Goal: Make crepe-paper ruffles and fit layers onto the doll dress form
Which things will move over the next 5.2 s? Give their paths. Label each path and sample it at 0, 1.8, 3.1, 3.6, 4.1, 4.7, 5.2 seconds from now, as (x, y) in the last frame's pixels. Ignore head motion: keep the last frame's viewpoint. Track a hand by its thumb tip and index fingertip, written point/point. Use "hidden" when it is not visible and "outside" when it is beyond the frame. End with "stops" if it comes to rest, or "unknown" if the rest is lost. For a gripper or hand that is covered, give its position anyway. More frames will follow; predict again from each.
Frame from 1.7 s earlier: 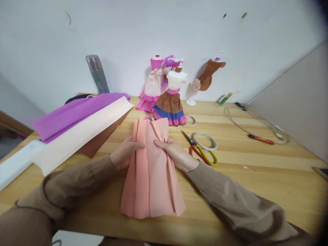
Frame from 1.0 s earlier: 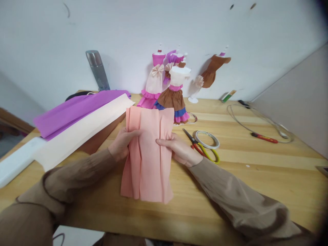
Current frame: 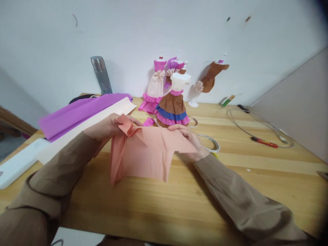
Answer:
peach crepe paper sheet: (146, 150) (156, 168) hidden hidden (146, 157) (154, 169) (154, 170)
blue crepe paper piece: hidden (145, 132) (154, 159) (152, 150) hidden hidden hidden
right hand: (172, 129)/(169, 129) (170, 127)/(170, 122) (144, 171)/(146, 174) (165, 140)/(166, 146) (173, 127)/(165, 140) (169, 143)/(170, 145) (172, 143)/(169, 145)

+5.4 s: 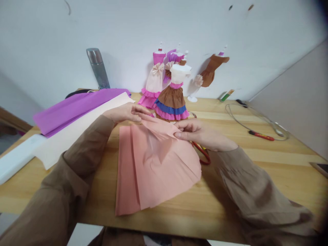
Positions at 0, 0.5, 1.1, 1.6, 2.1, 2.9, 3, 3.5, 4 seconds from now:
peach crepe paper sheet: (154, 163) (154, 147) (158, 132) (162, 132) (164, 133) (156, 138) (156, 138) (157, 140) (159, 139)
left hand: (144, 121)/(151, 114) (141, 110)/(142, 105) (133, 101)/(129, 98) (129, 98)/(130, 92) (127, 99)/(128, 95) (129, 102)/(130, 100) (129, 102)/(131, 101) (126, 105)/(131, 103) unknown
right hand: (173, 135)/(170, 138) (179, 143)/(174, 138) (190, 111)/(198, 110) (195, 109)/(199, 97) (203, 107)/(204, 104) (190, 119)/(183, 111) (182, 128)/(178, 118) (184, 125)/(191, 130) (186, 121)/(189, 125)

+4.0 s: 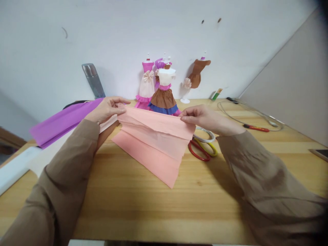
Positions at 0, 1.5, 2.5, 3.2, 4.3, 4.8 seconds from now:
peach crepe paper sheet: (155, 140) (140, 140) (136, 152) (136, 153) (144, 163) (144, 163)
scissors with red and yellow handles: (199, 146) (199, 146) (199, 146) (191, 144) (195, 159) (202, 155)
white tape roll: (203, 135) (203, 135) (203, 135) (195, 135) (185, 147) (193, 136)
right hand: (179, 120)/(182, 124) (162, 139)/(169, 139) (178, 147)/(182, 151) (198, 151)/(198, 145) (202, 168)/(205, 166) (206, 164)/(215, 163)

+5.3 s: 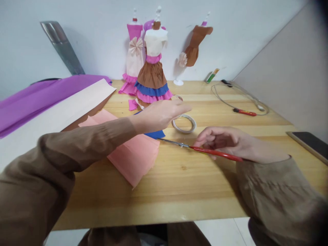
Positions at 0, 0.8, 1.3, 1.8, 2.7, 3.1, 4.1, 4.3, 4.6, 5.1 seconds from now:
peach crepe paper sheet: (128, 152) (122, 144) (130, 151) (130, 152) (131, 139) (131, 133) (134, 135) (134, 135) (133, 128) (143, 122)
scissors with red and yellow handles: (197, 149) (160, 138) (139, 129) (126, 129) (126, 122) (121, 122) (138, 121) (139, 119) (145, 117) (184, 82)
left hand: (175, 115)/(188, 115) (141, 166)/(144, 146) (122, 119)/(119, 125) (123, 118)/(122, 123) (118, 100)/(121, 94) (108, 94)/(117, 96) (115, 102)/(119, 101) (114, 99)/(118, 104) (114, 92)/(116, 97) (124, 81)/(124, 85)
right hand: (212, 153)/(197, 143) (163, 149)/(162, 139) (145, 133)/(147, 124) (139, 133)/(137, 128) (142, 128)/(146, 118) (145, 131)/(148, 117) (147, 128)/(151, 116) (147, 127)/(151, 115) (152, 125)/(154, 111) (174, 92)/(183, 76)

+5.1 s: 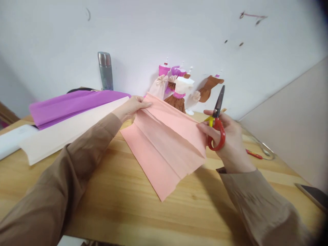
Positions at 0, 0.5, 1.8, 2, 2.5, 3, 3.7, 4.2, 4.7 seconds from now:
peach crepe paper sheet: (164, 141) (162, 144) (151, 159) (150, 156) (149, 143) (143, 141) (142, 139) stops
scissors with red and yellow handles: (215, 123) (197, 131) (176, 146) (176, 145) (171, 144) (169, 144) (183, 154) (186, 188) (184, 187)
left hand: (155, 105)/(152, 107) (145, 111)/(144, 111) (129, 116)/(125, 123) (162, 184)/(162, 204) (149, 144)/(151, 146) (153, 149)/(154, 148) (151, 149)/(154, 148) stops
right hand: (197, 124)/(205, 112) (183, 135)/(184, 124) (164, 155)/(165, 141) (163, 153)/(165, 140) (159, 148)/(163, 138) (158, 147)/(162, 137) (177, 150)/(172, 149) (189, 173)/(174, 191) (186, 172)/(171, 192)

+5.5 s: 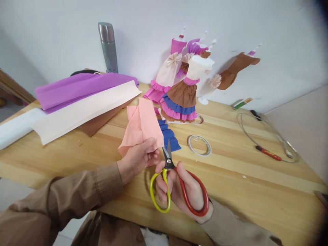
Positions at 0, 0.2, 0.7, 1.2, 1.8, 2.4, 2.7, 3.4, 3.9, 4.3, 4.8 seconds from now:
scissors with red and yellow handles: (173, 174) (174, 175) (173, 175) (173, 172) (174, 171) (175, 172) (174, 169) stops
left hand: (154, 140)/(156, 146) (153, 139)/(156, 146) (153, 139)/(156, 144) (154, 140)/(157, 148) (159, 139)/(157, 150) (159, 139)/(157, 150) (161, 143)/(158, 152) (161, 144)/(157, 153) (163, 147)/(160, 160) (162, 147)/(157, 160) (162, 147)/(157, 158)
right hand: (179, 160)/(159, 174) (179, 161)/(160, 173) (176, 163)/(159, 174) (177, 160)/(160, 171) (180, 157)/(161, 170) (177, 158)/(161, 171) (178, 155)/(163, 169) (177, 154)/(163, 170) (177, 151)/(162, 165) (176, 153)/(161, 167) (175, 153)/(163, 168)

